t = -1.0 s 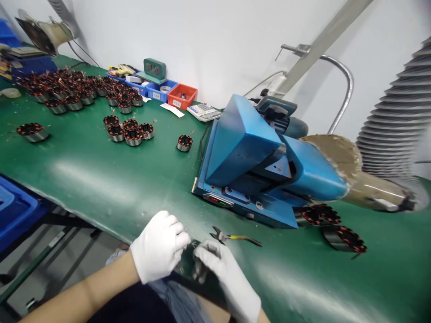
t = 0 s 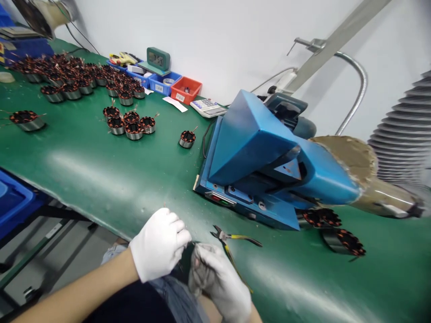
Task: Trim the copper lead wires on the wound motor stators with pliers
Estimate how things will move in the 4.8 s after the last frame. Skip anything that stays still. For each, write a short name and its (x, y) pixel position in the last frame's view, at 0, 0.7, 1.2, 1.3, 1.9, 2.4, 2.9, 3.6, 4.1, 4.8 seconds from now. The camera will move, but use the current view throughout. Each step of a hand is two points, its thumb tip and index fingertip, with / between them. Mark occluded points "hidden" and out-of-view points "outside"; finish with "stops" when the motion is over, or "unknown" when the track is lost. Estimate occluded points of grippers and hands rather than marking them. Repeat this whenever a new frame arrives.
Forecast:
left hand: (181, 243)/(182, 244) (174, 231)/(176, 231) (163, 238)/(168, 239) (164, 237)/(169, 238) (165, 239)/(170, 240) (167, 239)/(172, 239) (168, 238)/(172, 239) (167, 236)/(173, 237) (167, 235)/(173, 235) (164, 236)/(167, 237)

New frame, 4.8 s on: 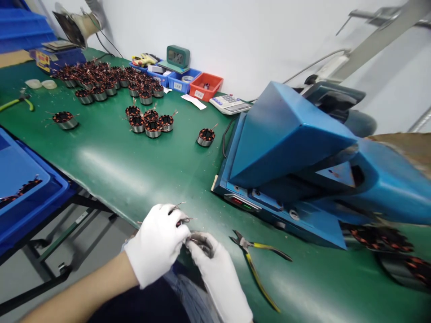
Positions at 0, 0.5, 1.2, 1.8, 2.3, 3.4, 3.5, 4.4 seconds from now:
yellow-handled cutting pliers: (249, 249) (249, 249) (249, 249) (249, 249) (249, 249) (249, 249) (250, 252) (206, 274)
copper-wound motor stator: (176, 226) (176, 226) (176, 225) (176, 226) (176, 227) (178, 228) (179, 229) (182, 238)
left hand: (181, 236)/(184, 236) (185, 233)/(187, 235) (184, 235)/(186, 238) (184, 236)/(188, 239) (185, 237)/(187, 239) (189, 241)/(195, 239) (189, 242)/(194, 241) (194, 246)/(198, 250)
right hand: (189, 239)/(187, 239) (194, 244)/(192, 232) (192, 238)/(192, 251) (190, 240)/(196, 261) (193, 238)/(191, 252) (237, 249)/(258, 235) (237, 246)/(261, 237) (192, 274)/(190, 263)

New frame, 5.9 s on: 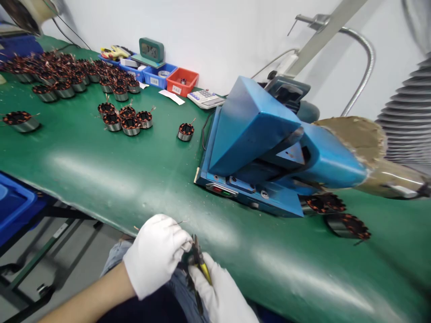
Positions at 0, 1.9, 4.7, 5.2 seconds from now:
copper-wound motor stator: (172, 240) hidden (36, 129) (36, 129)
copper-wound motor stator: (112, 122) (112, 122) (112, 122) (114, 137)
left hand: (185, 240)/(184, 250) (185, 242)/(187, 248) (123, 158)/(118, 149) (121, 136)/(117, 129)

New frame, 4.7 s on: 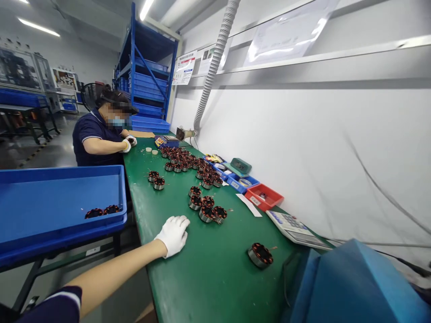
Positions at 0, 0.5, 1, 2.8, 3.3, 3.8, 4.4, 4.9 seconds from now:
copper-wound motor stator: (195, 203) (192, 213) outside hidden hidden hidden outside outside
left hand: (188, 234)/(189, 224) (199, 217)/(198, 210) outside unknown

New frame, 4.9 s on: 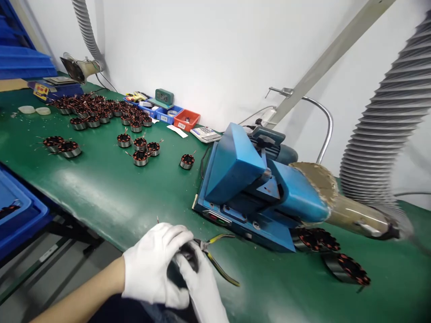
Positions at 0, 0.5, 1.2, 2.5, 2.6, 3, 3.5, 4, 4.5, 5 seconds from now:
copper-wound motor stator: (181, 262) hidden hidden hidden hidden hidden hidden hidden hidden (170, 252)
left hand: (182, 289)/(195, 237) (184, 296)/(195, 243) (179, 261)/(183, 262) (179, 259)/(179, 264) (179, 260)/(179, 264) (179, 256)/(180, 262) (179, 257)/(180, 264) (179, 258)/(181, 263) (181, 253)/(182, 257) (163, 255)/(183, 233)
right hand: (179, 254)/(180, 240) (206, 242)/(205, 256) (212, 263)/(203, 264) (189, 265)/(186, 266) (187, 259)/(186, 273) (195, 269)/(187, 257) (193, 268)/(190, 262) (191, 265)/(190, 282) (229, 260)/(231, 262) (187, 266)/(177, 263)

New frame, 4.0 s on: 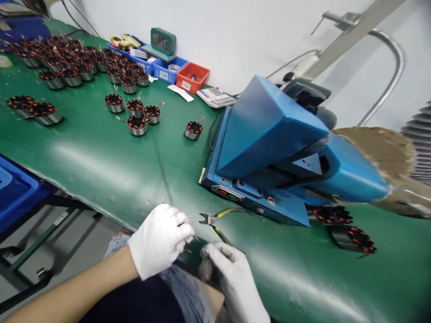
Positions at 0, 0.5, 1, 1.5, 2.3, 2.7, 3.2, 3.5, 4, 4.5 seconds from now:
left hand: (185, 235)/(187, 239) (188, 230)/(189, 234) (168, 233)/(190, 211) (179, 237)/(191, 210) (183, 228)/(183, 230) (182, 231)/(186, 233) stops
right hand: (199, 241)/(198, 256) (241, 236)/(243, 238) (194, 242)/(184, 239) (193, 233)/(184, 219) (201, 238)/(197, 229) (196, 242)/(192, 226) (201, 240)/(198, 232) (191, 233)/(191, 253) (193, 237)/(192, 250) (194, 239)/(191, 243)

